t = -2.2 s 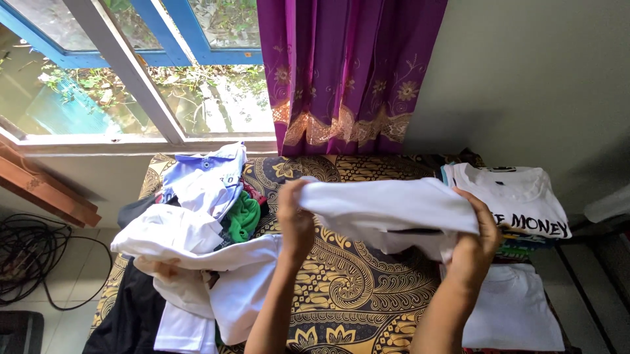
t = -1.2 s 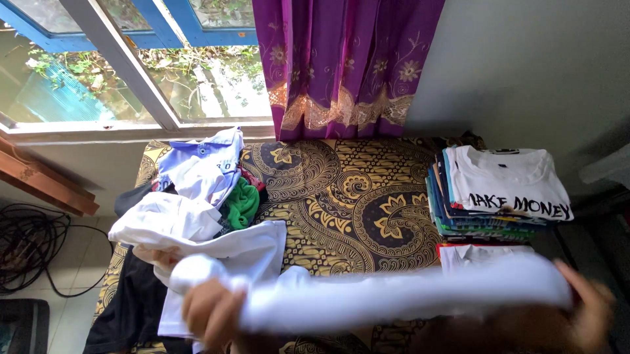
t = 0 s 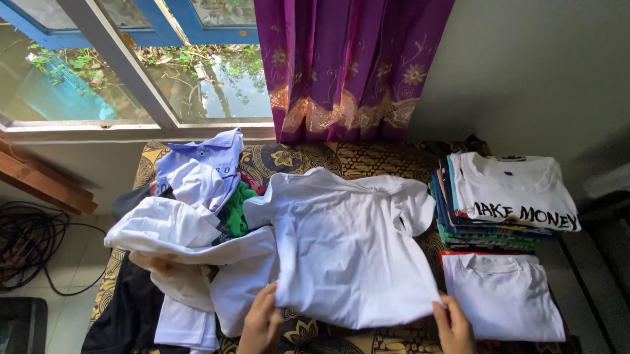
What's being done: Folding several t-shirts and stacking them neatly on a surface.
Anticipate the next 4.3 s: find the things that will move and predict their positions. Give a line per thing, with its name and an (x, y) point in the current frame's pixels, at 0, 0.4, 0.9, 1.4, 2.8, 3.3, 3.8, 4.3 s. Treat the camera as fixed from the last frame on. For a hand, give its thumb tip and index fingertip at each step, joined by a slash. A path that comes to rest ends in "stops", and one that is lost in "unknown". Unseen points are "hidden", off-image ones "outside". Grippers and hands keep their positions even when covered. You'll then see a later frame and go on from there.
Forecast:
white t-shirt with green print and black neck tape: (346, 251) (339, 273) (342, 267) (343, 261) (346, 260) (328, 255) stops
left hand: (277, 309)/(275, 295) (261, 335)/(253, 314) (377, 202)/(383, 185) (374, 178)/(383, 163) (395, 156)/(397, 151) (348, 163)/(333, 154) (315, 177)/(307, 159) (368, 167)/(360, 162)
right hand: (432, 307)/(436, 304) (431, 327)/(437, 326) (427, 332)/(434, 328) (425, 337)/(431, 332) outside/(431, 349) (377, 353)/(374, 329) (377, 353)/(374, 328) outside/(385, 335)

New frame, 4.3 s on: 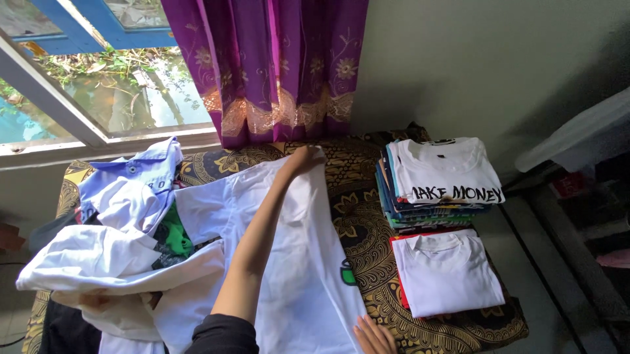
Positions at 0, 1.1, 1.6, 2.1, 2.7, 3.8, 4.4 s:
white t-shirt with green print and black neck tape: (290, 254) (289, 256) (289, 258) (295, 256) (310, 258) stops
left hand: (325, 162)/(317, 157) (282, 176)/(269, 168) (270, 341)/(240, 330) outside/(259, 340) outside/(298, 351) (304, 271)/(281, 241) outside/(280, 340)
right hand: (357, 348)/(356, 326) (317, 239)/(328, 213) (281, 175)/(285, 158) (235, 180)/(233, 178) (294, 170)/(300, 155) (313, 267)/(326, 233) (383, 353)/(368, 323)

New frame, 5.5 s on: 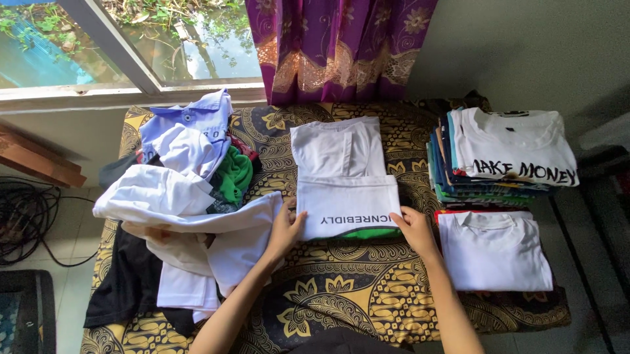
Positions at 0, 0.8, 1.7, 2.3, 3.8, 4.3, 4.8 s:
white t-shirt with green print and black neck tape: (345, 187) (341, 182) (344, 211) (343, 211) (347, 193) stops
left hand: (304, 210)/(295, 195) (308, 229)/(283, 202) (297, 268)/(305, 240) (298, 281)/(306, 258) (305, 187)/(294, 176) (336, 182)/(324, 157) (324, 216)/(299, 181)
right hand: (390, 213)/(389, 207) (390, 215)/(399, 206) (391, 265)/(388, 257) (381, 285)/(386, 256) (387, 186)/(398, 180) (352, 179)/(362, 156) (373, 221)/(392, 184)

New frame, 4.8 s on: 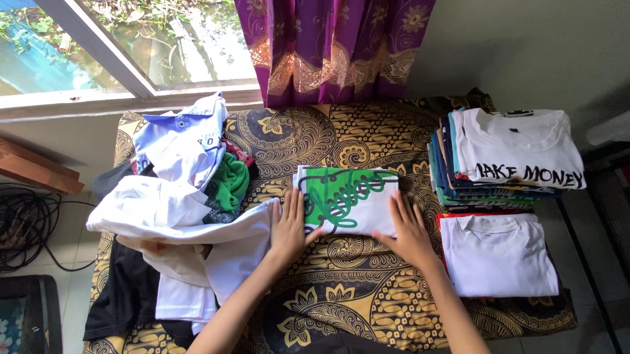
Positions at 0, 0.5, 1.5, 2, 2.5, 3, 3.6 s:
white t-shirt with green print and black neck tape: (348, 201) (352, 205) (344, 231) (351, 233) (475, 219) (424, 273) (549, 129)
left hand: (323, 227)/(297, 192) (305, 225)/(306, 211) (332, 220)/(298, 194) (357, 214)/(352, 187) (380, 197)/(384, 174) (334, 231)/(343, 221) (480, 134)/(467, 122)
right hand: (374, 232)/(393, 193) (404, 222)/(402, 214) (361, 216)/(380, 190) (383, 280)/(383, 268) (354, 285)/(344, 278) (418, 280)/(414, 256) (586, 131)/(599, 130)

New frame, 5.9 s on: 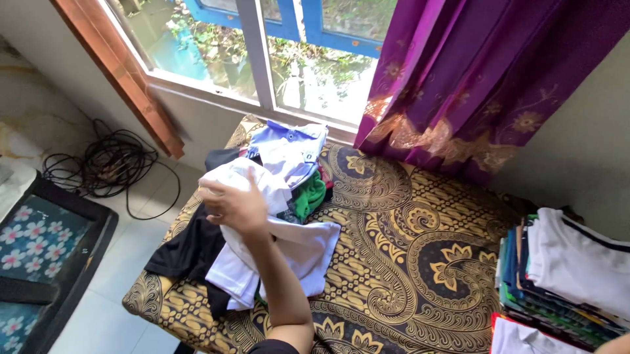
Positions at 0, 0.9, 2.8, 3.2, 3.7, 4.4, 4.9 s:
white t-shirt with brown print: (261, 211) (413, 250) (449, 310) (396, 282) (387, 289) (374, 291) (378, 284)
left hand: (263, 176)/(222, 182) (384, 191)/(386, 177) (302, 186)/(322, 154) (343, 194)/(342, 178) (311, 314)/(303, 298) (405, 276)/(391, 261) (492, 226)/(479, 220)

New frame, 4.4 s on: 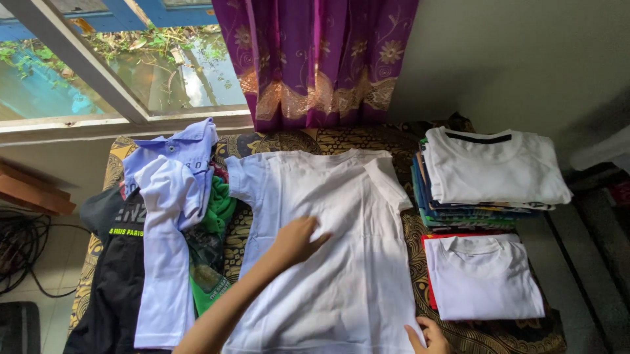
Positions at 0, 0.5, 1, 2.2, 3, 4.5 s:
white t-shirt with brown print: (327, 251) (323, 246) (311, 252) (308, 251) (303, 241) (327, 250)
left hand: (330, 234)/(315, 227) (388, 151)/(379, 149) (330, 155)/(322, 140) (358, 188)/(346, 165) (252, 330)/(230, 318) (310, 186)/(293, 168)
right hand: (406, 327)/(419, 319) (390, 339)/(395, 331) outside/(343, 336) (335, 313)/(356, 276) (241, 199)/(238, 178) (333, 177)/(346, 166)

